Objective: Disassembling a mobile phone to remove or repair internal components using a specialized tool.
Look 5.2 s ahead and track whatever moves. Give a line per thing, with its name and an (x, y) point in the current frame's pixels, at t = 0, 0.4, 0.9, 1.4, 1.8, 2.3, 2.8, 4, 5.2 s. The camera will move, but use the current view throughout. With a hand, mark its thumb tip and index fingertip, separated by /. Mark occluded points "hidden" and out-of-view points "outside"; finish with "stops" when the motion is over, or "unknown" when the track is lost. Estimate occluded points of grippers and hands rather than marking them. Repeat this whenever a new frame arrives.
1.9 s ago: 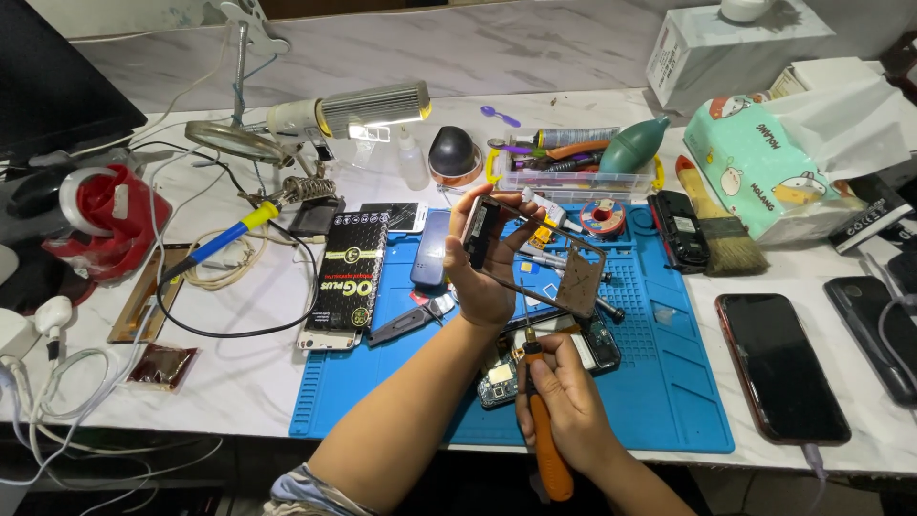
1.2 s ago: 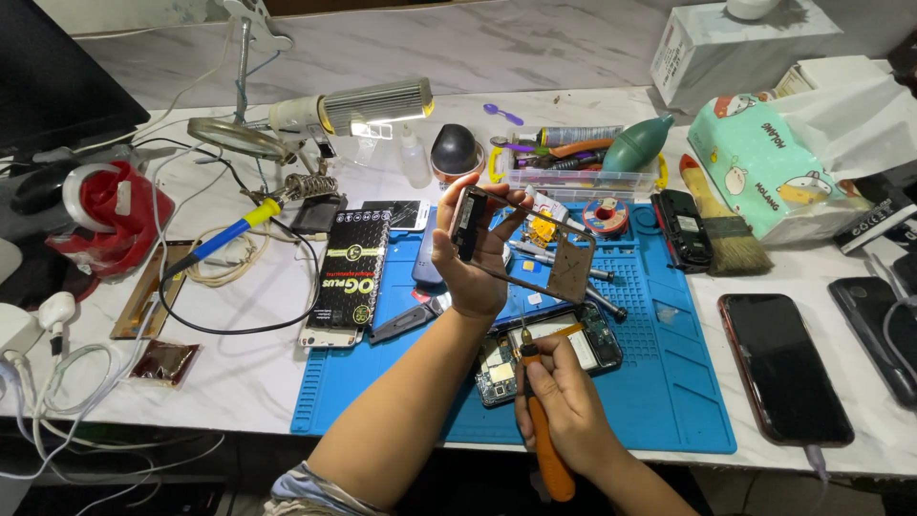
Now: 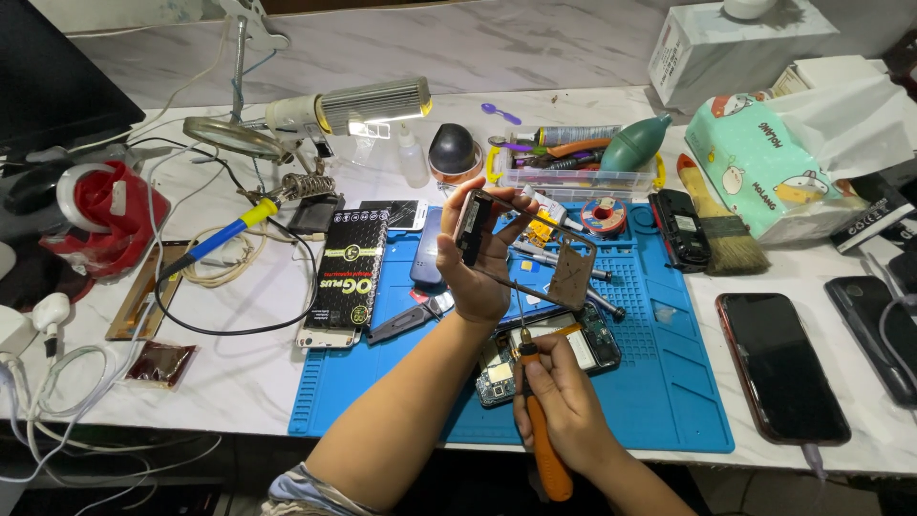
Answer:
hollow phone midframe: (526, 249) (527, 249) (537, 256) (541, 258) (524, 250) (533, 253) (536, 256) (545, 258) (531, 250)
left hand: (442, 238)/(484, 186) (441, 234)/(485, 184) (452, 235)/(493, 188) (459, 236)/(501, 192) (436, 233)/(477, 184) (450, 240)/(490, 189) (454, 243)/(496, 190) (494, 260)/(528, 202) (458, 247)/(495, 192)
right hand: (527, 364)/(520, 365) (534, 362)/(527, 362) (539, 364)/(524, 362) (539, 364)/(527, 357) (544, 365)/(533, 361) (534, 366)/(523, 362) (535, 365)/(525, 365) (545, 383)/(531, 375) (533, 365)/(524, 363)

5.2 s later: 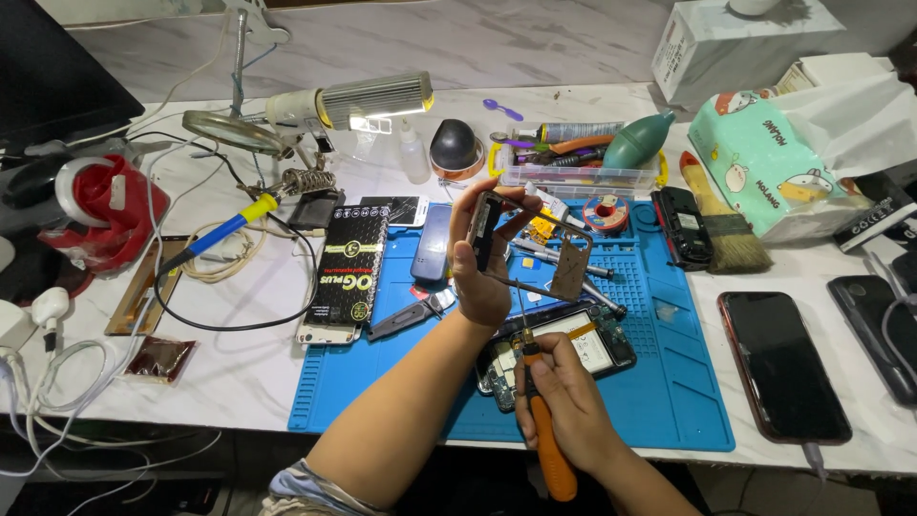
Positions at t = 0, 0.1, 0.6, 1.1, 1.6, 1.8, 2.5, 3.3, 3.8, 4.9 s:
left hand: (458, 244)/(496, 188) (459, 246)/(497, 189) (460, 247)/(498, 191) (464, 250)/(500, 195) (475, 258)/(504, 197) (476, 259)/(502, 196) (474, 256)/(499, 197) (477, 257)/(500, 196) (467, 248)/(485, 190) (473, 256)/(487, 194)
right hand: (533, 363)/(524, 361) (535, 360)/(525, 360) (534, 361)/(525, 360) (534, 359)/(524, 361) (536, 357)/(528, 359) (540, 355)/(528, 358) (537, 357)/(529, 359) (552, 354)/(540, 356) (537, 360)/(525, 354) (542, 357)/(529, 357)

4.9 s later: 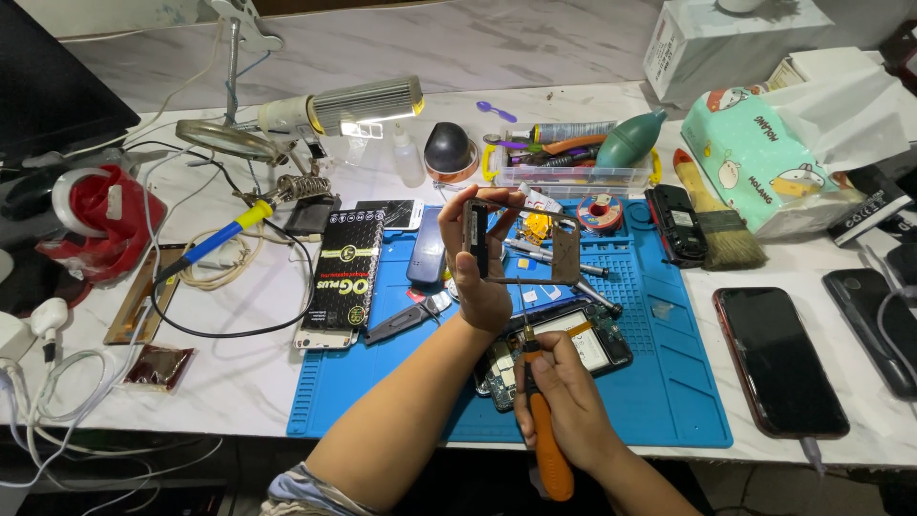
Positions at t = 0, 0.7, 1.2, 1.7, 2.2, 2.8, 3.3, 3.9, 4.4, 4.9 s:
orange-handled rotary tool: (540, 413) (543, 412) (541, 412) (541, 414) (541, 413) (538, 415) (538, 412) (540, 411) (548, 412) (564, 402)
right hand: (536, 357)/(524, 357) (536, 355)/(525, 358) (534, 355)/(523, 354) (535, 357)/(522, 354) (535, 354)/(524, 359) (533, 359)/(521, 359) (532, 357)/(522, 359) (536, 358)/(525, 355) (543, 354)/(532, 357) (578, 351)/(561, 346)

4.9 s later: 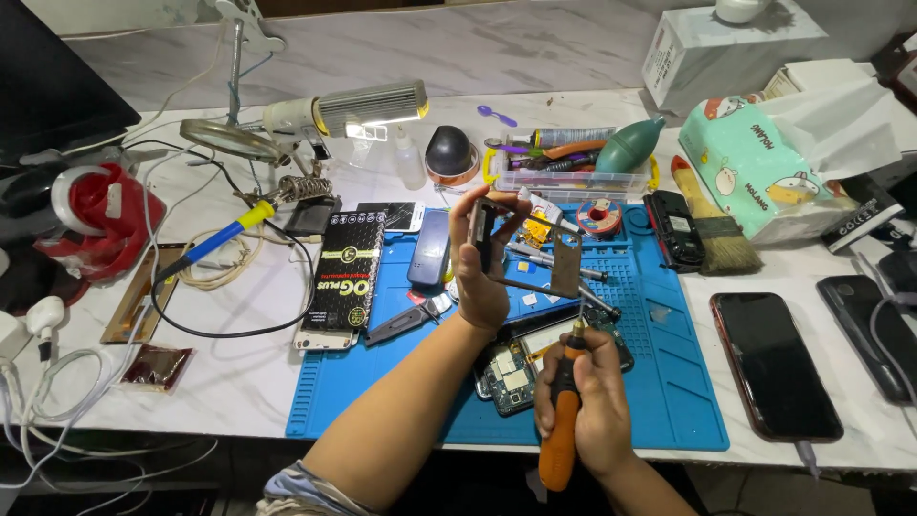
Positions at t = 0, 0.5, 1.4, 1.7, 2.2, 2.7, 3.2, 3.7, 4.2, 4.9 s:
hollow phone midframe: (526, 248) (529, 289) (540, 279) (543, 288) (543, 285) (544, 286) (542, 285) (547, 285) (529, 258) (497, 238)
orange-handled rotary tool: (566, 406) (613, 429) (603, 365) (606, 341) (589, 336) (587, 336) (587, 337) (584, 339) (596, 363) (539, 395)
left hand: (465, 249)/(489, 194) (461, 192)/(545, 195) (502, 210)/(559, 238) (528, 213)/(537, 253) (537, 219)/(558, 244) (538, 222)/(560, 249) (535, 217)/(562, 243) (538, 221)/(571, 245) (493, 210)/(549, 211) (436, 207)/(513, 183)
right hand: (580, 355)/(563, 350) (644, 439)/(670, 404) (604, 333)/(604, 329) (591, 346)/(592, 306) (584, 345)/(573, 313) (583, 343)/(574, 314) (582, 348)/(575, 322) (578, 348)/(569, 319) (595, 358)/(597, 312) (523, 350)/(508, 355)

